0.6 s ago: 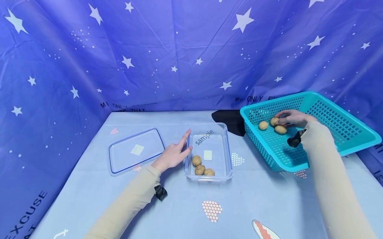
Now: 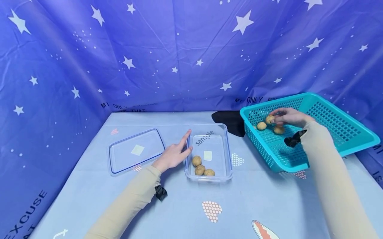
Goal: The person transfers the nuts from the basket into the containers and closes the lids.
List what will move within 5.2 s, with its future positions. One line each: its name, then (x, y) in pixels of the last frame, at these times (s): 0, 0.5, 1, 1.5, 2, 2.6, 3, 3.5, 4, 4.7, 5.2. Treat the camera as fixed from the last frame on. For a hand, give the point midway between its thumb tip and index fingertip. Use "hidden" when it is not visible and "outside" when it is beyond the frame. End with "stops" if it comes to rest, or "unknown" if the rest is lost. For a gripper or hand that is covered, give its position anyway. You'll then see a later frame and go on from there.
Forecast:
walnut: (270, 119) (266, 114) (261, 112) (250, 115) (236, 124) (222, 142) (219, 154) (205, 157) stops
right hand: (274, 118) (270, 113) (265, 111) (254, 113) (240, 123) (225, 142) (223, 153) (220, 143) (233, 127) (252, 118) (263, 115)

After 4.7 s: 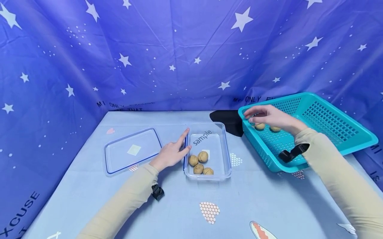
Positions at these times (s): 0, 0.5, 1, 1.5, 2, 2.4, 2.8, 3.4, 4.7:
walnut: (275, 128) (275, 128) (275, 128) (275, 128) (275, 128) (275, 127) (272, 125) (271, 120) (256, 116)
right hand: (250, 117) (261, 115) (271, 115) (277, 116) (278, 119) (276, 125) (274, 124) (271, 119) (258, 115)

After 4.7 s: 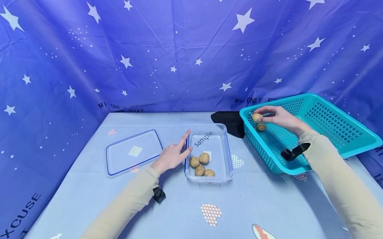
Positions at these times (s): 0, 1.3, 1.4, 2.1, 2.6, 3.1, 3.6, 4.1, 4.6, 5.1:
walnut: (258, 118) (233, 121) (231, 123) (221, 139) (219, 169) stops
right hand: (260, 116) (234, 121) (233, 122) (224, 137) (225, 134) (236, 124) (247, 116) (256, 113) (262, 114) (263, 118)

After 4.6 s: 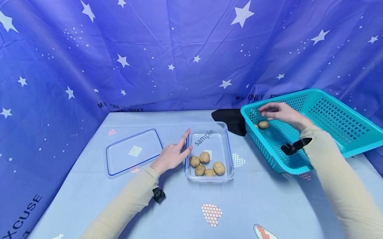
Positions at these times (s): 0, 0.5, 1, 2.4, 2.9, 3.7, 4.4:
walnut: (263, 125) (263, 125) (263, 124) (262, 126) (264, 123) (261, 119) (247, 118)
right hand: (264, 111) (264, 116) (264, 123) (264, 125) (267, 122) (267, 116) (253, 114)

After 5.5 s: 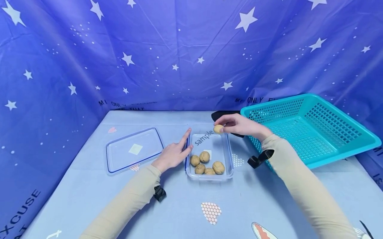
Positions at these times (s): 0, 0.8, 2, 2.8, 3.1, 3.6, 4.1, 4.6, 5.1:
walnut: (218, 129) (198, 135) stops
walnut: hidden hidden hidden hidden hidden hidden (255, 126) (258, 118) (256, 114)
right hand: (221, 128) (216, 134) (246, 116) (255, 121) (254, 123) (254, 129) (257, 127) (261, 117) (260, 113)

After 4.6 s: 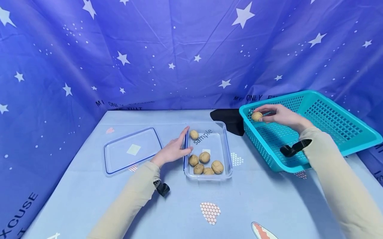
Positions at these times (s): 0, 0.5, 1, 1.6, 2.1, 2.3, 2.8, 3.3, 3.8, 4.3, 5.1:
walnut: (257, 116) (254, 113) (236, 120) (220, 134) (217, 156) stops
left hand: (193, 137) (193, 137) (194, 137) (193, 137) (193, 137) (193, 136) (171, 131) (134, 135) (97, 149) (99, 154) (103, 155)
right hand: (260, 115) (259, 112) (239, 120) (223, 134) (219, 142) (218, 140) (211, 135) (200, 132) (185, 129) (168, 128) (160, 132)

